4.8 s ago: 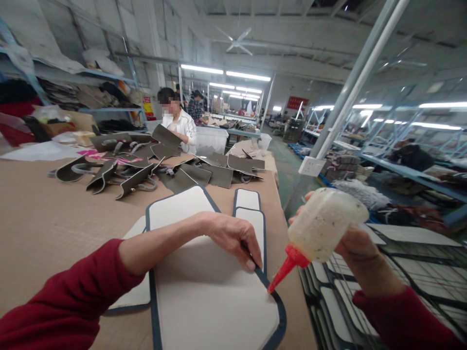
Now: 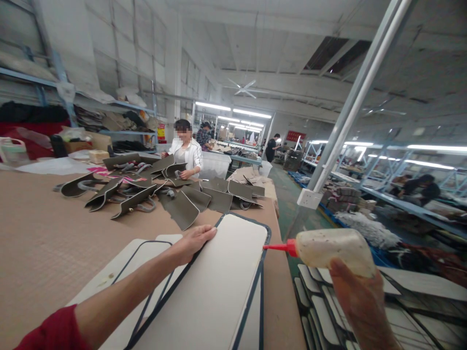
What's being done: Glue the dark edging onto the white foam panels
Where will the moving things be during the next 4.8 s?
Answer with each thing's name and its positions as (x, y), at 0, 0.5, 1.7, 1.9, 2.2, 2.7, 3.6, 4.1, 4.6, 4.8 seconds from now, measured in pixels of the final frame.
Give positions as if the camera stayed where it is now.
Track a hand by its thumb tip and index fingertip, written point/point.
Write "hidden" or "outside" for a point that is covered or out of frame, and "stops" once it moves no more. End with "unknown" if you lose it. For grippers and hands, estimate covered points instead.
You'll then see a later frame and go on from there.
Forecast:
white foam panel with dark edging: (208, 292) (207, 294) (236, 286) (238, 287) (230, 296) (229, 344) (189, 314) (192, 312) (212, 298) (216, 298)
glue squeeze bottle with red nozzle: (330, 251) (322, 267) (303, 248) (300, 246) (283, 253) (354, 266) (360, 273) (369, 288) (368, 286) (363, 292)
left hand: (225, 230)/(214, 238) (226, 227)/(215, 233) (234, 239)/(226, 249) (235, 240)/(231, 250) (234, 240)/(231, 250) (229, 291)/(227, 292) (213, 273)/(229, 253) (214, 268)/(229, 251) (224, 261)/(233, 244) (227, 260)/(235, 241)
right hand: (327, 255)/(339, 240) (321, 274)/(326, 252) (297, 253)/(321, 245) (295, 252)/(316, 242) (283, 256)/(297, 242) (349, 266)/(361, 252) (364, 282)/(357, 245) (371, 294)/(369, 258) (363, 294)/(381, 270) (359, 296)/(371, 271)

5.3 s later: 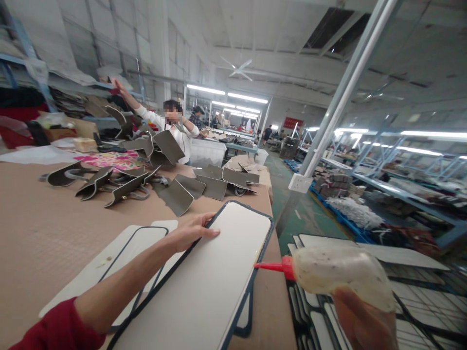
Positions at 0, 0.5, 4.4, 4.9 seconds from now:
white foam panel with dark edging: (212, 272) (219, 280) (225, 235) (233, 234)
glue squeeze bottle with red nozzle: (337, 272) (345, 281) hidden hidden
left hand: (224, 234)/(229, 222) (232, 234)/(233, 222) (214, 207)/(209, 202) (216, 208)/(213, 203)
right hand: (332, 276)/(342, 251) (341, 289)/(350, 258) unknown

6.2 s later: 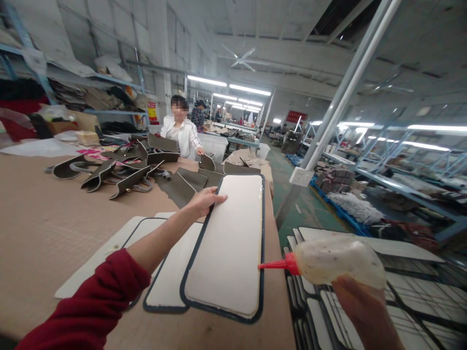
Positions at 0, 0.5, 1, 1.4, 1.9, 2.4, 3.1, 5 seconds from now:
white foam panel with dark edging: (232, 238) (232, 213) (239, 224) (231, 213) (225, 226) (205, 234) (189, 252) (180, 246)
glue squeeze bottle with red nozzle: (334, 262) (362, 286) (270, 255) (256, 234) (247, 247) (316, 254) (319, 229) hidden
left hand: (233, 200)/(228, 193) (214, 198)/(213, 192) (219, 226)/(222, 218) (218, 245)/(220, 245) (222, 213)/(228, 198) (211, 216)/(220, 207) (195, 229)/(213, 220) (191, 224)/(209, 214)
right hand: (333, 268)/(332, 238) (376, 287)/(356, 272) (279, 255)/(272, 247) (263, 235)/(259, 232) (255, 246)/(254, 241) (323, 256)/(317, 247) (321, 233)/(320, 214) unknown

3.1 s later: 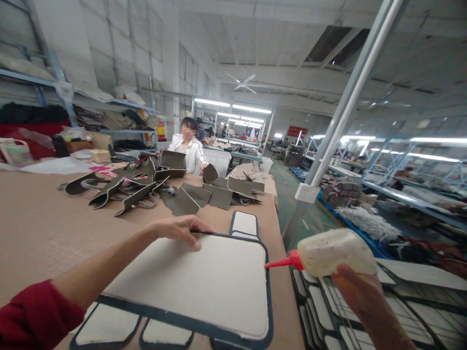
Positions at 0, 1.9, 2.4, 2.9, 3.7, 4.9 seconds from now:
white foam panel with dark edging: (193, 280) (184, 272) (184, 264) (195, 263) (203, 270) (189, 261)
glue squeeze bottle with red nozzle: (332, 255) hidden (351, 290) (345, 287) (335, 282) (351, 250)
left hand: (200, 253)/(218, 242) (196, 247)/(215, 235) (196, 243)/(213, 231) (202, 241)/(216, 226) (211, 243)/(218, 229) (196, 232)/(205, 216)

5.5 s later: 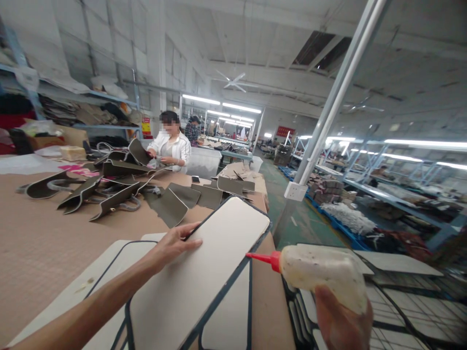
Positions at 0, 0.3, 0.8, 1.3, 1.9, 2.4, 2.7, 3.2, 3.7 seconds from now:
white foam panel with dark edging: (201, 267) (203, 264) (205, 264) (206, 269) (208, 267) (209, 261) (210, 258) (211, 254) (211, 249)
glue squeeze bottle with red nozzle: (319, 270) (339, 251) (322, 256) (313, 265) (308, 270) (297, 284) (299, 280) (292, 291) (304, 292)
left hand: (207, 241)/(208, 225) (208, 239)/(208, 223) (208, 237)/(206, 222) (211, 236)/(209, 221) (210, 235)/(213, 222) (210, 233)/(212, 224) (211, 231)/(211, 223) (212, 230)/(211, 220) (210, 225)/(209, 217)
right hand: (316, 275)/(333, 255) (333, 251)/(355, 239) (318, 257)/(335, 243) (308, 266)/(323, 251) (302, 274)/(316, 248) (292, 292)/(304, 260) (293, 290)/(308, 257) (283, 304)/(297, 268) (293, 302)/(298, 273)

